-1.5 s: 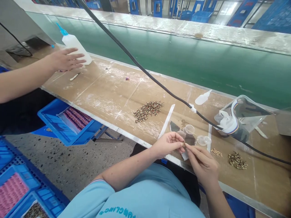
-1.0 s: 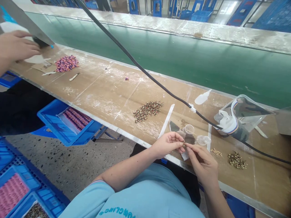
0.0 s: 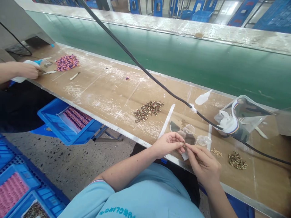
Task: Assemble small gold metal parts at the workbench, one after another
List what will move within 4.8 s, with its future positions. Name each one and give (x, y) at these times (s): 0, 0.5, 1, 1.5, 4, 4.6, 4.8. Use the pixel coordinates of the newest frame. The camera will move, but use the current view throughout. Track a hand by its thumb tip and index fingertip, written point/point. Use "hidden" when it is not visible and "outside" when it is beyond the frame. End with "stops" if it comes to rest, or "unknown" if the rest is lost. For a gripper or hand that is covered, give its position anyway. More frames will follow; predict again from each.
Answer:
thin applicator stick: hidden hidden hidden hidden (203, 140) (194, 135) (194, 135)
left hand: (188, 143)/(182, 142) (188, 145)/(183, 143) (188, 145)/(183, 144) (188, 146)/(184, 144) (147, 115)/(149, 117) (164, 128)/(171, 130) (167, 129)/(173, 130)
right hand: (189, 150)/(185, 146) (190, 148)/(187, 148) (189, 148)/(187, 148) (188, 150)/(187, 148) (206, 143)/(206, 141) (200, 137)/(202, 135) (201, 137)/(204, 135)

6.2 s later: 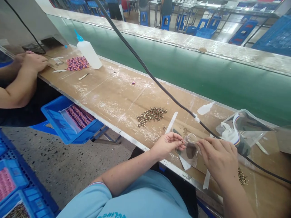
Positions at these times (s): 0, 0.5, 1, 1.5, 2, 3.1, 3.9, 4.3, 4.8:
small gold metal part: (182, 141) (182, 141) (183, 142) (183, 144) (183, 144) (184, 146) stops
thin applicator stick: (193, 141) (195, 144) (192, 144) (192, 145) (196, 145) (200, 178) stops
right hand: (199, 141)/(200, 143) (205, 146)/(206, 146) (200, 147)/(200, 146) (200, 146)/(200, 147) (206, 147)/(206, 148) (231, 171)/(227, 174) (225, 169)/(221, 171) (228, 170)/(224, 172) (224, 170)/(221, 171)

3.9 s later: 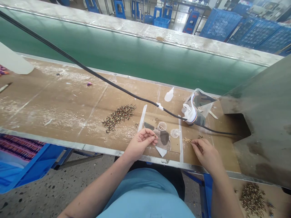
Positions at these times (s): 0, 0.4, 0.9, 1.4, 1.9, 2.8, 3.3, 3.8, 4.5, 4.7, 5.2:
small gold metal part: (155, 137) (155, 137) (155, 137) (161, 144) stops
tiny gold insert: hidden hidden hidden (171, 146) (166, 142) (166, 144) (162, 146) stops
left hand: (157, 137)/(153, 136) (157, 137)/(153, 136) (157, 137)/(154, 136) (163, 144)/(159, 142) (162, 144)/(159, 143) stops
right hand: (192, 142)/(191, 144) (194, 143)/(193, 145) (192, 143)/(191, 145) (173, 145)/(172, 148) (167, 143)/(166, 143) (168, 146)/(166, 146) (166, 148)/(163, 148) (166, 148)/(163, 145) (167, 149)/(163, 146) stops

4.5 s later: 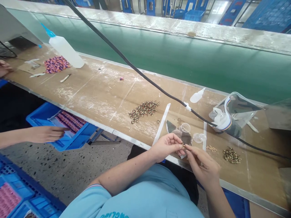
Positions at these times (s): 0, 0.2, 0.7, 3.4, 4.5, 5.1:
thin applicator stick: (194, 161) (194, 161) (194, 161) (194, 161) (188, 131) (187, 133)
left hand: (187, 145)/(180, 143) (187, 147)/(181, 144) (188, 148)/(182, 146) (157, 121)/(160, 124) (180, 133)/(176, 131) (179, 132)/(175, 131)
right hand: (189, 152)/(185, 148) (188, 151)/(187, 149) (188, 150)/(186, 150) (217, 148)/(217, 146) (194, 129)/(195, 130) (196, 134)/(195, 134)

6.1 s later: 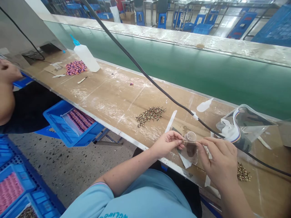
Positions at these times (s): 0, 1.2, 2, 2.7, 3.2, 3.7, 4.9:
small gold metal part: (183, 141) (183, 141) (185, 144) (185, 144) (184, 144) (184, 144) (188, 153)
thin applicator stick: (191, 142) (202, 143) (208, 172) stops
left hand: (185, 141)/(181, 140) (186, 142)/(181, 140) (187, 144)/(182, 142) (187, 144)/(183, 142) (187, 144)/(182, 142) (187, 144)/(182, 143) (192, 154)/(186, 151)
right hand: (198, 143)/(198, 143) (208, 146)/(207, 142) (225, 166)/(221, 168) (222, 166)/(218, 167) (223, 166)/(217, 165) (221, 167)/(217, 166) (208, 163)/(206, 164)

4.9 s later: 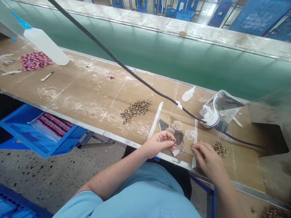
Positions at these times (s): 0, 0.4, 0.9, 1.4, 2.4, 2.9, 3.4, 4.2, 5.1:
tiny gold insert: (191, 147) (191, 146) (191, 147) (192, 146) (191, 145) (191, 145) (177, 144) (174, 142) (176, 142)
right hand: (194, 148)/(192, 149) (194, 149)/(192, 149) (194, 150)/(192, 149) (193, 147)/(192, 148) (193, 146)/(192, 149) (194, 148)/(191, 148) (181, 145)/(178, 147) (179, 148)/(174, 142) (181, 149)/(177, 141)

